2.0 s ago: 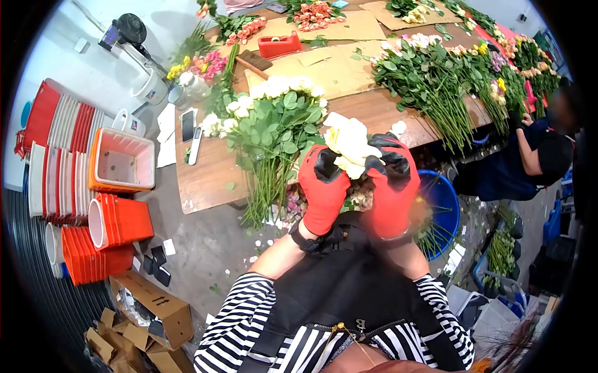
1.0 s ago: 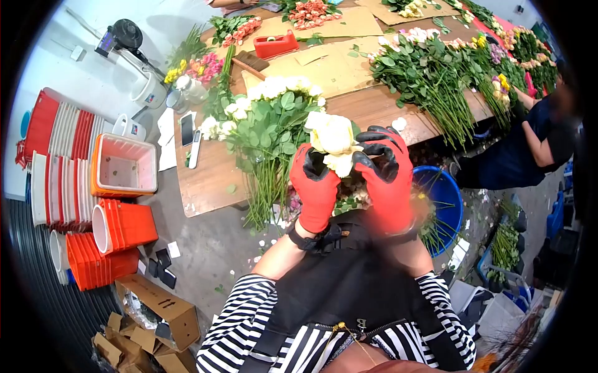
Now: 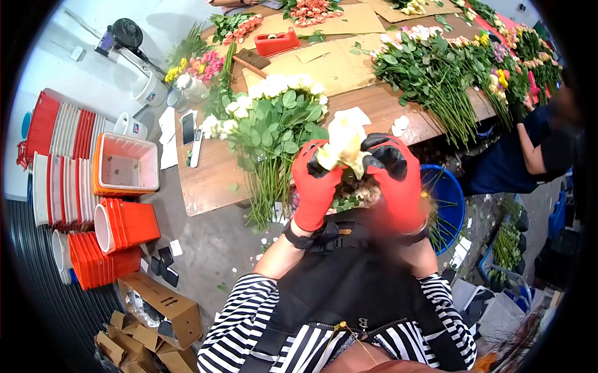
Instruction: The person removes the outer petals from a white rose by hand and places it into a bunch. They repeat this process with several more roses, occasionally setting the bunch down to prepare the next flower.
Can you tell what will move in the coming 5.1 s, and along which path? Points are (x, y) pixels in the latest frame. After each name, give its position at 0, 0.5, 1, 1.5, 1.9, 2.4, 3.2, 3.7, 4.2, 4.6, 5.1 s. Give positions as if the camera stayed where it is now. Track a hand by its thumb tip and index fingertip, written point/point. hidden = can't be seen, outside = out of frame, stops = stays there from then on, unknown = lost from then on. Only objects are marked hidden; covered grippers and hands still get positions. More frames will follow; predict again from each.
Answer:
white rose with leafy stem: (344, 151) (341, 143) (344, 144) (344, 148) (344, 154) (345, 154) (319, 149) (296, 115) (381, 87) (370, 91) (370, 91)
left hand: (335, 163)/(328, 145) (337, 157)/(329, 141) (341, 164)/(328, 145) (339, 166)/(333, 150) (332, 166)/(323, 144) (337, 170)/(340, 149) (304, 158)/(310, 145) (278, 134)/(277, 122) (340, 146)/(328, 131) (368, 164)/(360, 147) (302, 163)/(296, 168)
right hand: (367, 167)/(374, 146) (369, 171)/(380, 155) (353, 167)/(366, 146) (375, 163)/(385, 148) (379, 168)/(396, 123) (372, 161)/(379, 126) (371, 160)/(372, 137) (375, 183)/(372, 169) (410, 129)/(414, 118) (373, 153)/(377, 137) (369, 143)/(376, 128)

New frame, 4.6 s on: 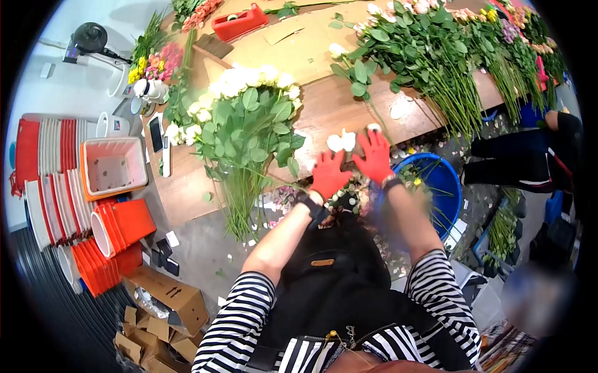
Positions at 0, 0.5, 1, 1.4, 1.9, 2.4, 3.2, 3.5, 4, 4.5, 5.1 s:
white rose with leafy stem: hidden (250, 143) (263, 139) (267, 123) (287, 194) (299, 248) (300, 225) (290, 251) (284, 236) (262, 244) (278, 248)
left hand: (349, 173)/(339, 152) (267, 184)/(262, 188) (284, 176)/(282, 173) (282, 211)/(276, 187) (256, 231)/(264, 200) (298, 255)/(287, 226) (296, 242)/(276, 222) (301, 257)/(278, 244) (289, 255)/(271, 239) (278, 260)/(274, 232) (290, 260)/(280, 232)
right hand: (356, 157)/(361, 137) (351, 146)/(359, 128) (302, 169)/(304, 150) (289, 179)/(285, 167) (331, 232)/(325, 219) (319, 277)/(328, 264) (343, 276)/(362, 250) (301, 273)/(314, 271) (324, 314)/(335, 280) (311, 287)/(325, 273) (301, 270)/(297, 253)

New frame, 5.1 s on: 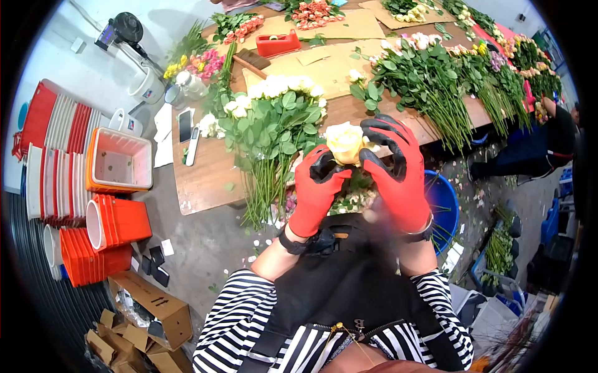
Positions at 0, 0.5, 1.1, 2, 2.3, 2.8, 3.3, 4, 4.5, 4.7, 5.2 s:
white rose with leafy stem: (346, 151) (347, 155) (331, 149) (344, 152) (349, 148) (345, 145) (280, 128) (368, 95) stops
white rose with leafy stem: hidden hidden hidden hidden hidden hidden hidden hidden (236, 143) (230, 114) (360, 97)
left hand: (348, 173)/(340, 152) (344, 174)/(343, 153) (322, 165)/(322, 144) (339, 171)/(337, 147) (340, 164)/(325, 147) (343, 161)/(328, 147) (276, 130)/(266, 116) (284, 180)/(272, 167) (243, 177)/(238, 177) (250, 179)/(241, 176) (296, 184)/(275, 162)
right hand: (365, 160)/(370, 131) (378, 159)/(372, 147) (393, 160)/(394, 138) (390, 156)/(396, 134) (385, 164)/(395, 137) (368, 160)/(379, 141) (355, 187)/(362, 155) (382, 141)/(391, 130) (355, 172)/(361, 162) (339, 165)/(341, 153) (329, 148)/(332, 138)

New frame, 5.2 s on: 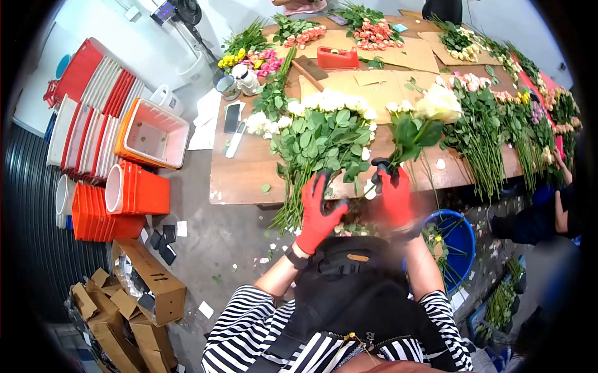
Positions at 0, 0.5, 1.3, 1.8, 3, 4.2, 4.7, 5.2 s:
white rose with leafy stem: (416, 132) (390, 185) (404, 195) (401, 186) (419, 193) (418, 194) (411, 194) (420, 196)
left hand: (341, 203)/(327, 177) (377, 199)/(378, 178) (382, 210)/(376, 187) (389, 202)/(389, 183) (407, 210)/(400, 185) stops
right hand: (378, 175)/(382, 166) (382, 231)/(386, 214) (418, 206)/(431, 189) (456, 204)/(473, 182) (428, 206)/(445, 189) (423, 215)/(440, 203) (463, 212)/(467, 192) (419, 216)/(437, 206)

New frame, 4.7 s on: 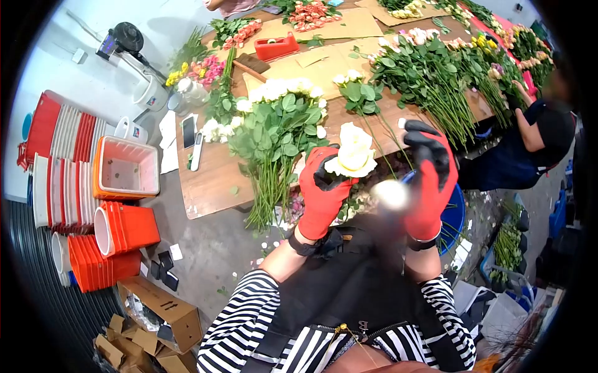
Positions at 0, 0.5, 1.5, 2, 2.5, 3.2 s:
white rose with leafy stem: (352, 158) (357, 157) (347, 154) (267, 133) (359, 92) (352, 94)
white rose with leafy stem: hidden hidden hidden hidden (246, 146) (224, 141)
left hand: (351, 177)/(341, 154) (354, 175)/(343, 154) (334, 169)/(325, 148) (271, 134)/(260, 116) (263, 176)/(256, 169) (243, 175)/(244, 174)
right hand: (413, 162)/(413, 139) (365, 178)/(379, 162) (385, 148)/(383, 134) (351, 208)/(350, 179) (386, 143)/(392, 132) (351, 172)/(353, 162)

